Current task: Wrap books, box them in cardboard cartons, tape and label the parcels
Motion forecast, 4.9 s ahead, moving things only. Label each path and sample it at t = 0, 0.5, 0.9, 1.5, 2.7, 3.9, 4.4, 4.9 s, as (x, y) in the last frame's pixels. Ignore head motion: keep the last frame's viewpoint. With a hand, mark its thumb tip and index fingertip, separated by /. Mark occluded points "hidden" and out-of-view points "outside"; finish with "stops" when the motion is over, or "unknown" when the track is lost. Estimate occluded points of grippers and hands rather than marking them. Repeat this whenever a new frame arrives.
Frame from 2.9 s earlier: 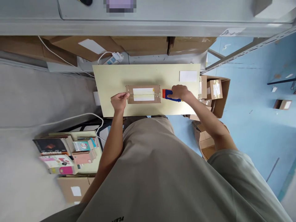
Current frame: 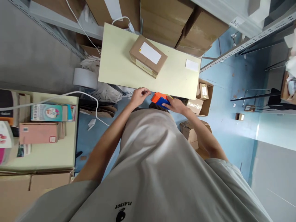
orange and blue tape dispenser: (160, 101) (172, 87) (171, 85) (170, 85) (163, 71) (166, 77) (173, 85) (170, 66)
left hand: (149, 92)/(149, 93) (147, 74)/(146, 75) (146, 72)/(146, 73) (154, 64)/(152, 69) (143, 65)/(136, 50) (159, 73)/(157, 60) (159, 77)/(162, 74) (157, 79)/(161, 76)
right hand: (162, 104)/(166, 100) (171, 90)/(175, 88) (168, 89)/(172, 86) (168, 88)/(169, 88) (164, 74)/(161, 70) (168, 79)/(165, 78) (173, 87)/(172, 85) (167, 66)/(167, 68)

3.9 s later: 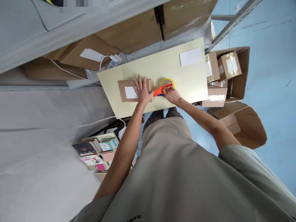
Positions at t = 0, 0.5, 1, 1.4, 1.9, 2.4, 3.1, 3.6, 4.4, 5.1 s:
small taped cardboard box: (135, 91) (136, 93) (136, 94) (124, 93) (124, 93) (130, 91) (129, 90) (133, 95) (150, 91) (156, 78)
orange and blue tape dispenser: (163, 89) (175, 93) (162, 78) (154, 36) outside outside stops
left hand: (154, 92)/(147, 78) (154, 99)/(156, 94) (153, 101)/(157, 95) (159, 72)/(151, 47) (173, 12)/outside (146, 93)/(138, 81) (137, 78)/(131, 66) (129, 84)/(128, 94) (140, 91)/(143, 92) (151, 84)/(149, 71)
right hand: (165, 93)/(163, 90) (174, 97)/(175, 93) (157, 82)/(160, 80) (153, 48)/(162, 44) outside (151, 91)/(152, 96) (149, 93)/(157, 89) (161, 92)/(162, 90) (165, 87)/(169, 95) (191, 61)/(199, 57)

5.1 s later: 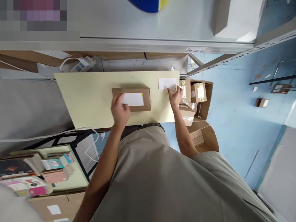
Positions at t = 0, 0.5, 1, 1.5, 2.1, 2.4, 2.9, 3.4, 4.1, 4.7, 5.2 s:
white shipping label with yellow mark: (167, 83) (166, 85) (167, 84) (172, 83) (181, 84) (189, 89) (160, 101) (128, 116) (90, 128) (57, 153) (54, 144)
label backing paper: hidden hidden hidden hidden hidden hidden hidden hidden hidden (60, 150) (46, 112)
left hand: (125, 106)/(125, 92) (162, 94)/(160, 83) (162, 89)/(159, 84) (175, 95)/(175, 86) (177, 87)/(178, 81) (180, 88)/(177, 82) (149, 110)/(148, 110) (118, 128)/(118, 128) (81, 138)/(81, 137) (59, 147)/(60, 146) (51, 114)/(42, 118)
right hand: (168, 88)/(175, 86) (174, 84)/(174, 85) (176, 82)/(174, 87) (178, 77)/(180, 77) (190, 81)/(185, 84) (199, 86)/(192, 90) (173, 95)/(169, 98) (146, 108)/(143, 107) (96, 124)/(109, 117) (52, 146)/(67, 143) (52, 149)/(79, 140)

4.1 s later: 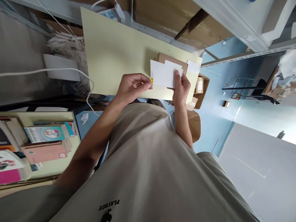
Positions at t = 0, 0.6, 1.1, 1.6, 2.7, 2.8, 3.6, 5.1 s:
white shipping label with yellow mark: (164, 74) (134, 90) (145, 76) (159, 82) (179, 75) (179, 76) (177, 75) (167, 70)
label backing paper: hidden (130, 89) (79, 52) hidden hidden hidden hidden hidden
left hand: (149, 84)/(147, 83) (132, 85)/(132, 85) (80, 57)/(75, 56) unknown
right hand: (176, 69)/(171, 71) (133, 80)/(137, 84) (159, 74)/(157, 81) (172, 79)/(168, 86) (192, 76)/(188, 80) (191, 77)/(187, 81) (184, 75)/(183, 82) (177, 74)/(174, 77)

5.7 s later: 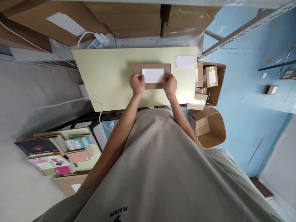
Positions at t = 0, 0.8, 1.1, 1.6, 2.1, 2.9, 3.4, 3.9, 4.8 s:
small taped cardboard box: (153, 76) (153, 76) (153, 76) (153, 76) (154, 78) (162, 104) (221, 101) (241, 103) (217, 123)
left hand: (142, 75)/(143, 77) (142, 76)/(141, 77) (144, 76)/(139, 75) (145, 77)/(138, 73) (145, 88)/(142, 85) (150, 104)/(146, 99) (193, 97)/(190, 91) (228, 102)/(231, 96) (165, 113)/(164, 110)
right hand: (165, 76)/(164, 79) (147, 71)/(145, 74) (147, 79)/(146, 81) (144, 76)/(146, 77) (164, 88)/(169, 82) (175, 102)/(176, 101) (215, 106)/(209, 104) (232, 113)/(228, 112) (170, 105)/(167, 100)

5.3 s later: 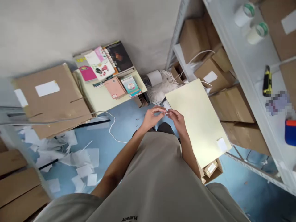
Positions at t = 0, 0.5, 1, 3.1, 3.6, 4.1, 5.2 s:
pink and grey workbook: (85, 68) (85, 68) (85, 68) (98, 66) (91, 68) (89, 65) (52, 56)
white and red book with city picture: hidden hidden hidden hidden (78, 70) (79, 70) (91, 73)
left hand: (167, 112)/(166, 113) (121, 91)/(122, 96) (83, 97)/(88, 101) unknown
right hand: (169, 112)/(167, 110) (133, 81)/(134, 85) (95, 84)/(104, 89) (110, 72)/(112, 70) (101, 81)/(103, 72) (101, 84)/(96, 72) (95, 76)/(105, 82)

